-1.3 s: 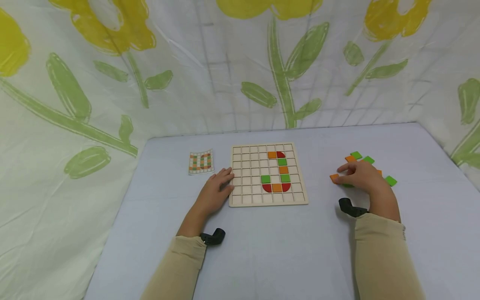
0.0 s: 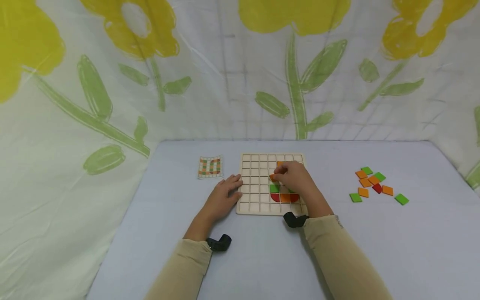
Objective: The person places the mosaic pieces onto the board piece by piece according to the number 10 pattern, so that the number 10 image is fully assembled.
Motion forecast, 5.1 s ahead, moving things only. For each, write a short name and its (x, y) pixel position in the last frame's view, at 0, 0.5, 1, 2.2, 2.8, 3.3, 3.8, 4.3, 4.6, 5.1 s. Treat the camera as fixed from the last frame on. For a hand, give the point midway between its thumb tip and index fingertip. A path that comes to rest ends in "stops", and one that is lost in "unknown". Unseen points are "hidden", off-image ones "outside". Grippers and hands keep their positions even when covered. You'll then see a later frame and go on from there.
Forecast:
green square tile: (367, 170) (367, 170) (367, 170) (350, 170) (337, 172) (330, 174) (328, 175) (302, 168) (276, 168) (272, 172)
orange square tile: (361, 174) (361, 174) (361, 174) (353, 176) (343, 178) hidden hidden hidden (339, 182) (339, 182)
green square tile: (379, 177) (379, 177) (379, 177) hidden (348, 174) (343, 174) stops
right hand: (271, 176) (270, 179) (282, 176) (342, 171) (335, 173) (331, 174) (326, 174) (298, 170) (274, 168) (270, 171)

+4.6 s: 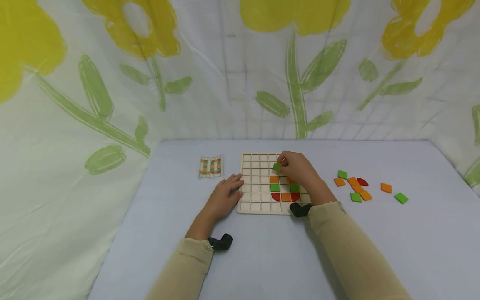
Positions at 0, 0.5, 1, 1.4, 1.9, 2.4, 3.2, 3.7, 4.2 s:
red quarter-circle tile: (363, 182) (363, 182) (363, 182) (363, 182) (361, 180) (352, 178) (281, 160) (275, 161) (273, 164)
right hand: (275, 167) (270, 170) (293, 165) (337, 165) (357, 182) (350, 175) (280, 163) (272, 161) (271, 161)

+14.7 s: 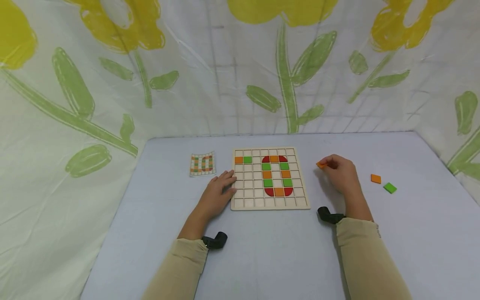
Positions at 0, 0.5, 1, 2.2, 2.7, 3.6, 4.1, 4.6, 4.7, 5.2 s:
orange square tile: (322, 165) (280, 160) (249, 164) stops
right hand: (319, 165) (275, 159) (246, 164) (285, 170) (335, 173) (339, 187) (341, 191) stops

